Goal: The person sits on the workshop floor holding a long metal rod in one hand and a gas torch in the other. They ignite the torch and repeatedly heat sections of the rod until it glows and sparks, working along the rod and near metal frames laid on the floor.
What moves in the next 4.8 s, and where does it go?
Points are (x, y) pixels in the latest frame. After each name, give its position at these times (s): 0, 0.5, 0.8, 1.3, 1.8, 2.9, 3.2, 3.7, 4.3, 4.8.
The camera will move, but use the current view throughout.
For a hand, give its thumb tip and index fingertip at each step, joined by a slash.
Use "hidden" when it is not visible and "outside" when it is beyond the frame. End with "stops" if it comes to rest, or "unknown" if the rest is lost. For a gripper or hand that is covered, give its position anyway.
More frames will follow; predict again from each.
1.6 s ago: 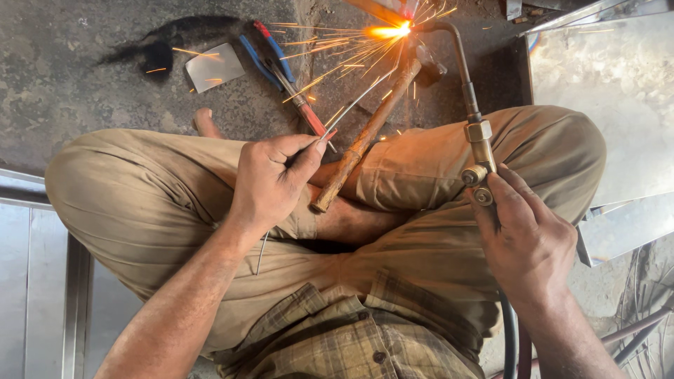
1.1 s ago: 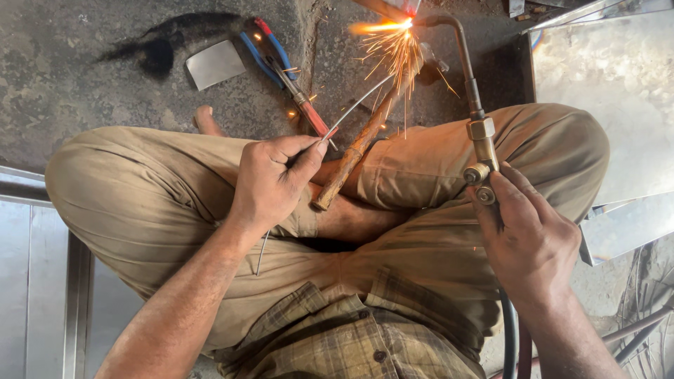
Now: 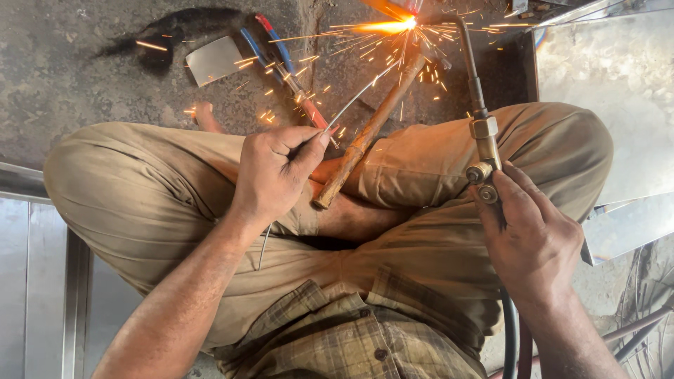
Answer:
brass gas welding torch: (484, 127) (486, 128) (484, 127) (482, 126) (482, 128) (535, 109) (508, 111) (493, 127) stops
long thin metal filler rod: (326, 130) (326, 128) (326, 127) (294, 125) (284, 125) outside outside outside outside outside
left hand: (323, 138)/(328, 131) (323, 137)/(327, 131) (323, 137)/(326, 133) (295, 133)/(302, 128) (288, 133)/(295, 114) outside outside outside outside outside
right hand: (478, 193)/(500, 173) (479, 192)/(501, 172) (479, 193)/(501, 178) (476, 192)/(498, 172) (475, 194)/(498, 175) (522, 197)/(546, 147) (503, 192)/(515, 144) (494, 201)/(507, 152) stops

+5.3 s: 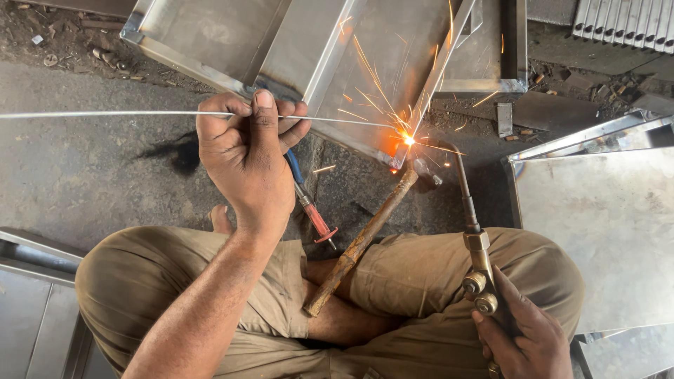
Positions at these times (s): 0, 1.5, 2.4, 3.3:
long thin metal filler rod: (216, 114) (219, 113) (219, 116) (219, 142)
left hand: (265, 99)/(250, 105) (264, 97)/(250, 104) (266, 103)/(253, 110) (275, 128)/(261, 133)

